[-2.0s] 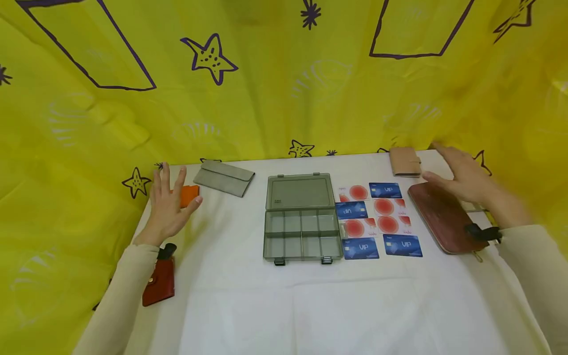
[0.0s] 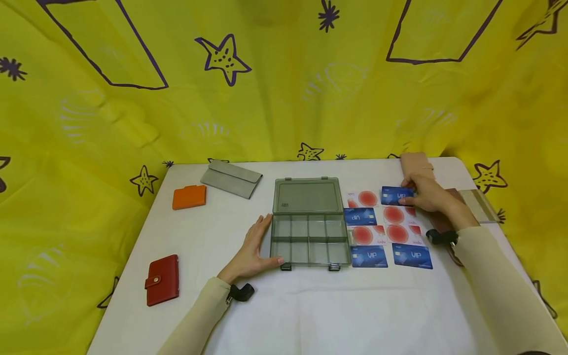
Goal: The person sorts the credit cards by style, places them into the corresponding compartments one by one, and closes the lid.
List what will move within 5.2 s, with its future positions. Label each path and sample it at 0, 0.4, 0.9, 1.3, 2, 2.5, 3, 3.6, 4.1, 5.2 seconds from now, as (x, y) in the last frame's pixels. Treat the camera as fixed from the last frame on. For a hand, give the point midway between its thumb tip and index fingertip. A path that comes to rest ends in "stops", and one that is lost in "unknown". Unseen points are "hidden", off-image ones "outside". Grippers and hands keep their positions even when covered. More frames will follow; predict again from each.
blue VIP card: (397, 196) (399, 181) (349, 201) (311, 236) (293, 249) stops
blue VIP card: (360, 216) (360, 216) (360, 216) (360, 216) (360, 216) (360, 216) (359, 215) (359, 214) (368, 209) (304, 237)
right hand: (406, 193) (408, 180) (360, 205) (322, 239) (300, 250) (363, 212) (373, 213) (373, 214) (383, 206) (317, 240)

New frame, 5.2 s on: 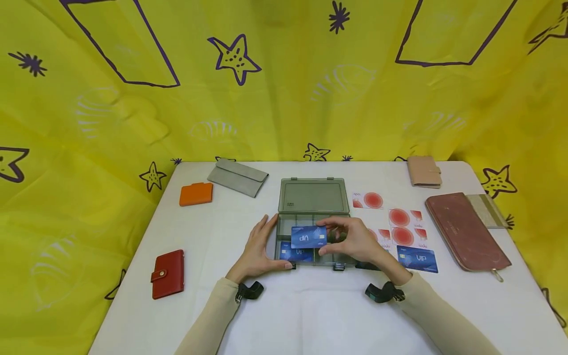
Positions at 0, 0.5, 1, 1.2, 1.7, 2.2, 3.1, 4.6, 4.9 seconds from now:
blue VIP card: (309, 237) (297, 247) (296, 251) (296, 251) (296, 251) (296, 251) (296, 251) hidden hidden
blue VIP card: (368, 263) (368, 263) (368, 263) (368, 263) (376, 259) (374, 259) (391, 231) (296, 250) (295, 250)
right hand: (322, 239) (310, 248) (345, 239) (372, 242) (384, 257) (380, 257) (400, 229) (311, 245) (366, 236)

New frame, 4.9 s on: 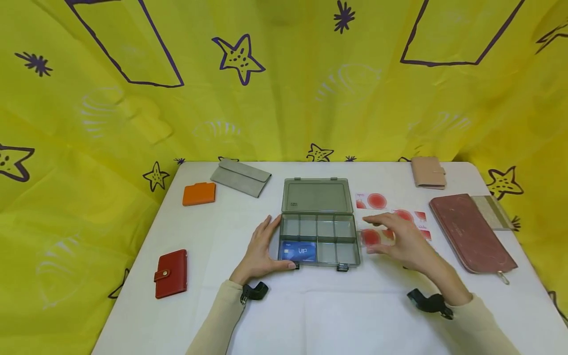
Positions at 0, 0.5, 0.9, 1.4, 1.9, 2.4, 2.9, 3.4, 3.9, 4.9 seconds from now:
blue VIP card: (422, 260) (422, 260) (422, 260) (420, 262) (417, 272) (397, 237) (356, 225) (316, 242) (296, 249) (299, 250)
right hand: (370, 237) (430, 257) (430, 261) (430, 263) (424, 275) (413, 240) (365, 219) (325, 237) (300, 243) (368, 227)

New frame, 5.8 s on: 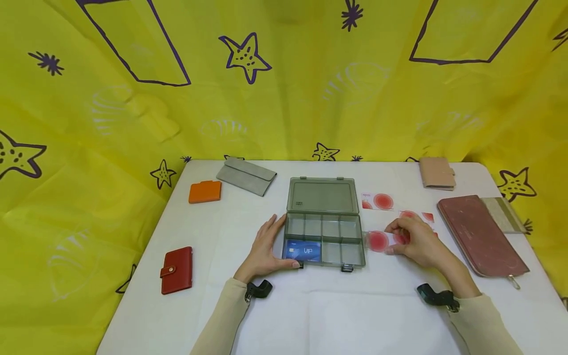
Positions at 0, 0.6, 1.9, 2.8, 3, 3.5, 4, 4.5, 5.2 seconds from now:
red and white card: (384, 242) (389, 226) (336, 249) (339, 254) stops
red and white card: (378, 201) (378, 201) (378, 201) (378, 201) (378, 201) (376, 201) (377, 203) (387, 191) (367, 216)
right hand: (392, 243) (401, 220) (347, 255) (384, 198) (388, 197) (385, 201) (385, 200) (399, 189) (378, 222)

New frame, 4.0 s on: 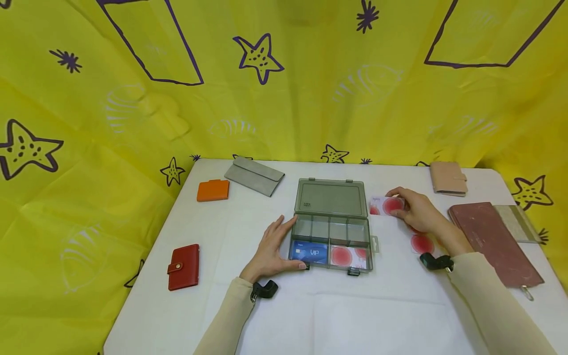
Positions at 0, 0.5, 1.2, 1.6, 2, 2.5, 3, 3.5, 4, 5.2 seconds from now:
red and white card: (386, 206) (397, 195) (376, 220) (357, 249) (348, 258) stops
red and white card: (426, 225) (426, 225) (426, 225) (426, 225) (426, 225) (426, 225) (425, 226) (406, 227) (411, 210) (352, 249)
right hand: (394, 204) (409, 193) (387, 226) (368, 253) (370, 249) (423, 217) (424, 222) (408, 228) (416, 210) (365, 255)

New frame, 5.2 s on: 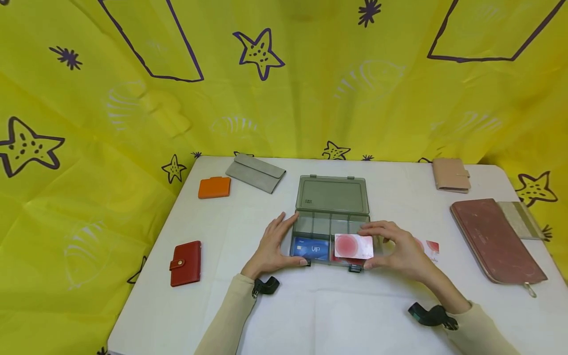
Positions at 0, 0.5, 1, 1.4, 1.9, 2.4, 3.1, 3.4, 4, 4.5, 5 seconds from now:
red and white card: (426, 248) (426, 248) (419, 248) (421, 248) (419, 251) (398, 231) (355, 247) (349, 253) stops
translucent gray compartment box with lid: (332, 220) (332, 220) (332, 220) (332, 220) (332, 220) (332, 220) (332, 220) (332, 220) (332, 218) (333, 218) (333, 240)
right hand: (366, 252) (385, 244) (423, 248) (424, 252) (422, 251) (408, 234) (365, 252) (364, 244) (377, 217) (373, 219) (361, 230)

